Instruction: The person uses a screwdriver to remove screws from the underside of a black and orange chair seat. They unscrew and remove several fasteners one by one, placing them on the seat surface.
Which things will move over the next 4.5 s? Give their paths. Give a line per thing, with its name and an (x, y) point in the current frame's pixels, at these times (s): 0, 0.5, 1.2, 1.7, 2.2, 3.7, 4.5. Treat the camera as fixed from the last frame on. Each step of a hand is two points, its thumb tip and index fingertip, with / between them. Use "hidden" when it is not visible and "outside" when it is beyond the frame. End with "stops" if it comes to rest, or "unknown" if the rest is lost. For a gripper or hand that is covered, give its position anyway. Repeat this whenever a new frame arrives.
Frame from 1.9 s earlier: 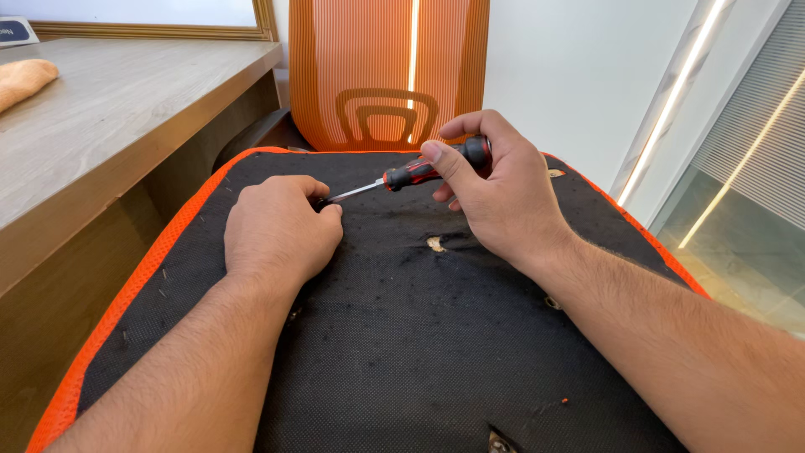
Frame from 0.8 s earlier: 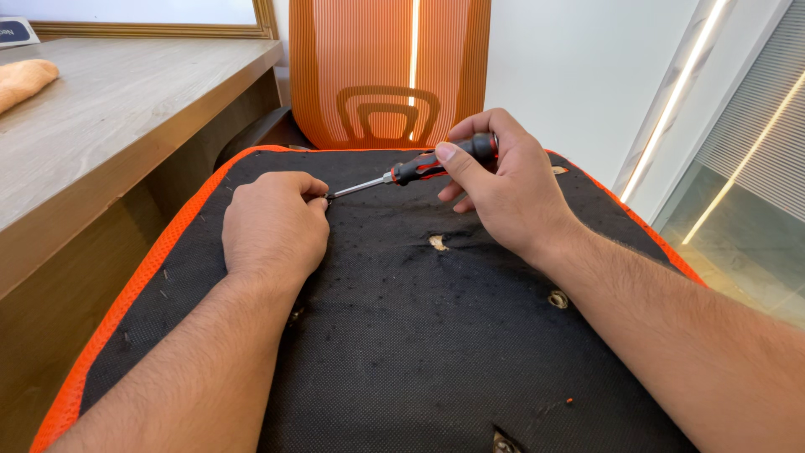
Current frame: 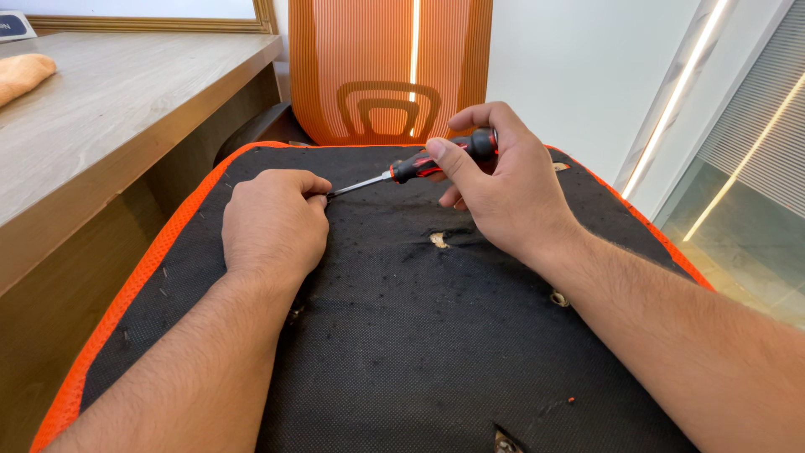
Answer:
left hand: (324, 198)/(328, 191) (322, 200)/(326, 192) (325, 199)/(329, 188) (335, 206)/(331, 191) (338, 208)/(331, 190) stops
right hand: (444, 152)/(457, 134) (440, 151)/(449, 119) (441, 145)/(451, 138) (448, 149)/(448, 128) (440, 156)/(450, 141) (437, 154)/(451, 121) (432, 150)/(442, 124)

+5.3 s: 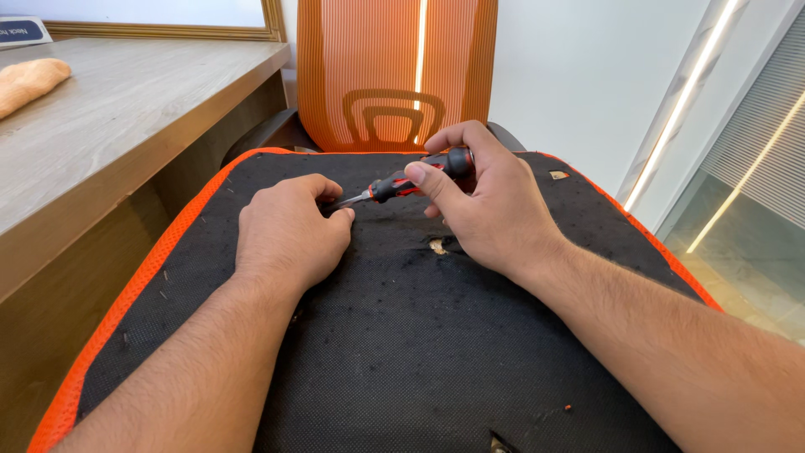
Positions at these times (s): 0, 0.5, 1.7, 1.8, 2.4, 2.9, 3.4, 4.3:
red and black screwdriver: (394, 187) (413, 173) (416, 172) (416, 174) (418, 175) (421, 176) stops
left hand: (349, 214)/(336, 197) (321, 210)/(329, 197) (330, 209)/(329, 200) stops
right hand: (419, 169)/(432, 154) (436, 156)/(448, 152) (447, 152)/(461, 146) (445, 152)/(459, 145) (455, 151)/(457, 144) (455, 148)/(459, 140) (452, 152)/(461, 157) (450, 158)/(461, 141)

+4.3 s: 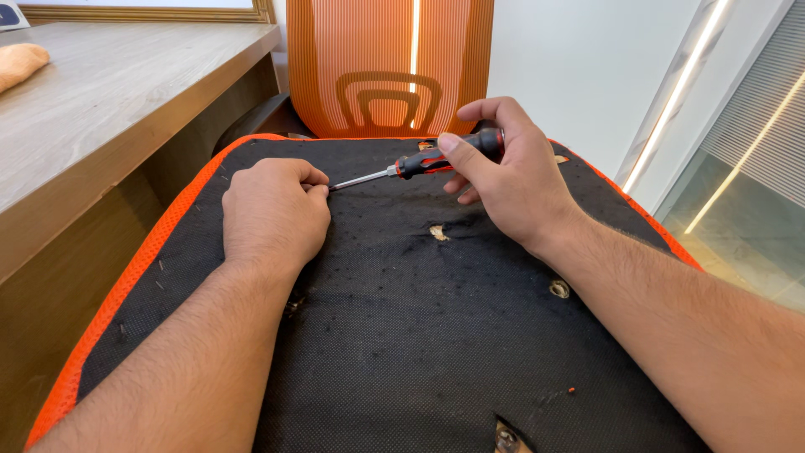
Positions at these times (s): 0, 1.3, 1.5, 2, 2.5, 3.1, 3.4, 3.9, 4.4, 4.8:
red and black screwdriver: (416, 164) (512, 145) (487, 117) (479, 115) (468, 118) (487, 116) (489, 114) (492, 115) (522, 96) (512, 100)
small dark metal screw: (327, 189) (326, 189) (325, 188) hidden hidden (438, 228) hidden hidden hidden (450, 220)
left hand: (322, 190)/(324, 187) (330, 197)/(323, 187) (326, 197)/(323, 189) (324, 197)/(327, 191) (396, 191)/(385, 191) (444, 238)/(445, 203) (464, 243)/(459, 223) (458, 242)/(458, 221) (469, 225)/(447, 220) (469, 228)/(442, 215)
right hand: (449, 138)/(459, 121) (553, 51)/(542, 89) (471, 111)/(461, 132) (463, 112)/(451, 149) (442, 127)/(440, 139) (458, 117)/(451, 128) (461, 114)/(454, 128) (464, 116)/(456, 132) (513, 76)/(484, 112) (497, 84)/(474, 119)

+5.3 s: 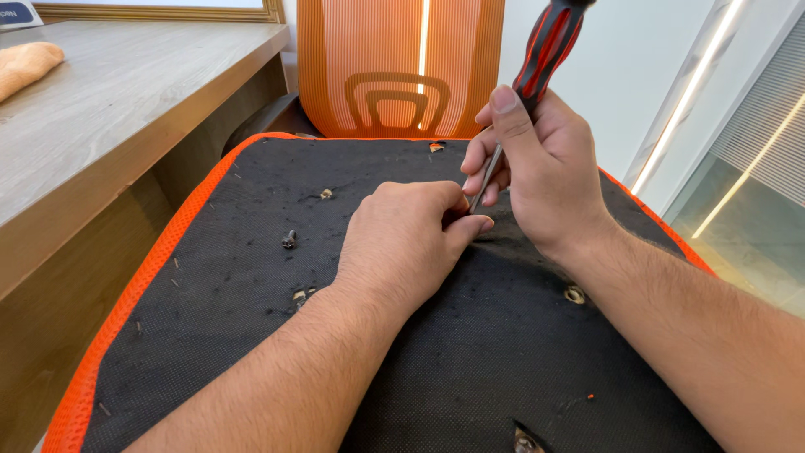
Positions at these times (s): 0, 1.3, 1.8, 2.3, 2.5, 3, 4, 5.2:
red and black screwdriver: (523, 101) (492, 106) (474, 109) (465, 118) (537, 68) (532, 77) (491, 103) (506, 92)
left hand: (491, 225)/(460, 223) (479, 226)/(463, 222) (479, 234)/(465, 228) (461, 215)/(457, 198) (466, 218)/(470, 204) (473, 229)/(466, 221) stops
right hand: (510, 90)/(486, 122) (453, 159)/(460, 187) (456, 171)/(469, 191) (485, 144)/(469, 166) (545, 100)/(512, 122) (499, 118)/(481, 137) (460, 151)/(467, 162) (483, 126)/(461, 141)

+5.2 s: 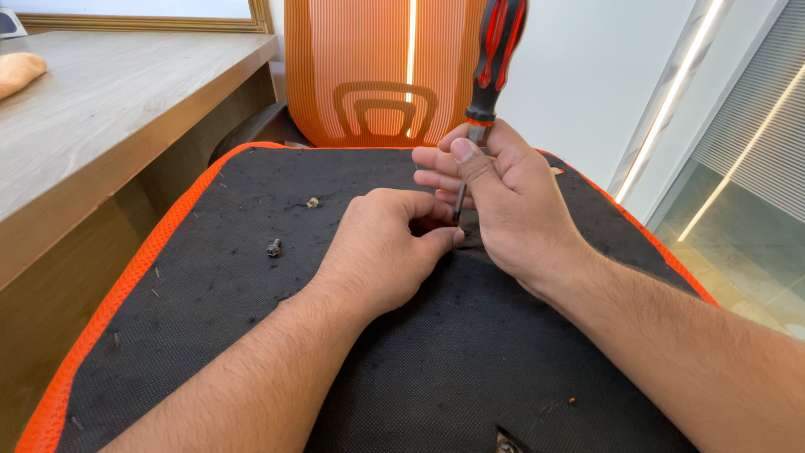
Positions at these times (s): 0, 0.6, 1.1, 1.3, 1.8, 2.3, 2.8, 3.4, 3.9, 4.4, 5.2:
red and black screwdriver: (483, 103) (464, 107) (433, 115) (415, 140) (499, 96) (542, 105) (523, 90) (491, 109) (471, 111) (462, 111) (457, 110)
small dark metal screw: (455, 225) hidden hidden hidden hidden hidden (442, 237) (447, 219) (448, 222) (450, 224) (451, 233)
left hand: (458, 237)/(450, 223) (457, 235)/(451, 220) (455, 236)/(448, 226) (447, 233)/(453, 226) (486, 262)/(483, 249) (460, 234)/(448, 237) (445, 222)/(445, 222) (452, 223)/(446, 217) (450, 222)/(443, 220) (445, 223)/(442, 213) (450, 224)/(447, 218)
right hand: (462, 136)/(442, 150) (451, 145)/(435, 146) (433, 162)/(413, 182) (436, 166)/(411, 189) (511, 128)/(479, 140) (508, 120)/(493, 135) (472, 127)/(461, 145) (457, 160)/(452, 181) (442, 170)/(453, 187) (438, 166)/(441, 182) (445, 165)/(441, 174)

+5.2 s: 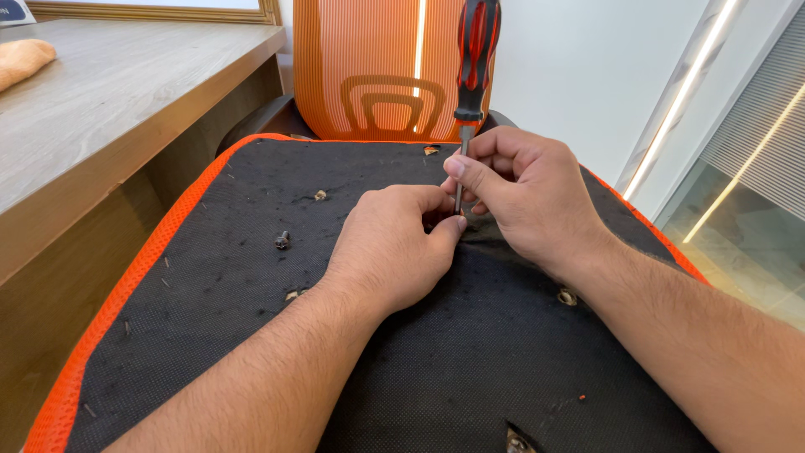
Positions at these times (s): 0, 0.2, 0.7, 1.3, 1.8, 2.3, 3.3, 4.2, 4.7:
red and black screwdriver: (469, 104) (476, 111) (446, 129) (550, 124) (551, 129) (521, 138) (488, 141) (453, 165) (456, 162)
small dark metal screw: (460, 229) (461, 232) (478, 230) hidden hidden hidden hidden hidden hidden
left hand: (460, 221)/(456, 215) (461, 221)/(454, 217) (465, 228)/(459, 223) (495, 258)/(495, 252) (425, 199)/(428, 195) (350, 195)/(344, 183) (333, 188)/(324, 184) (331, 189)/(324, 185) (324, 190)/(325, 183)
right hand: (456, 161)/(451, 169) (457, 166)/(450, 172) (453, 174)/(456, 176) (513, 136)/(511, 131) (512, 146)/(513, 152) (511, 123)/(497, 140) (484, 128)/(475, 132) (462, 141)/(435, 152) (460, 140)/(463, 159)

